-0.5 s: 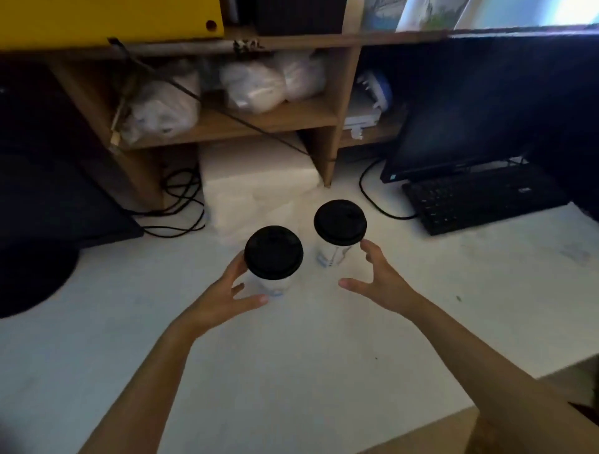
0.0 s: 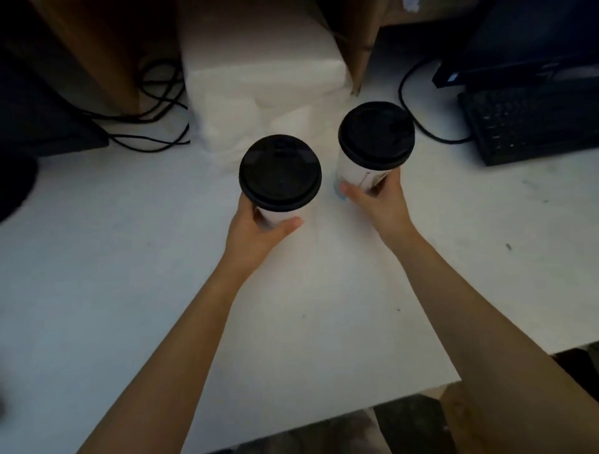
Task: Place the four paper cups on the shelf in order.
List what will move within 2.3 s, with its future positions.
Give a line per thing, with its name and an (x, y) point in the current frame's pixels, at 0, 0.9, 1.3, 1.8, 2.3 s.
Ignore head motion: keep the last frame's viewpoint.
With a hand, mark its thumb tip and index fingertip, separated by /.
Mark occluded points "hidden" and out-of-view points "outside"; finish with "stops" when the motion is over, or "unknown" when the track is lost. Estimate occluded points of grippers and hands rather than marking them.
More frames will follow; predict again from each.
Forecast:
white paper cup with black lid: (280, 184) outside outside outside outside
white paper cup with black lid: (373, 150) outside outside outside outside
left hand: (298, 219)/(265, 176) outside outside outside outside
right hand: (340, 186)/(375, 150) outside outside outside outside

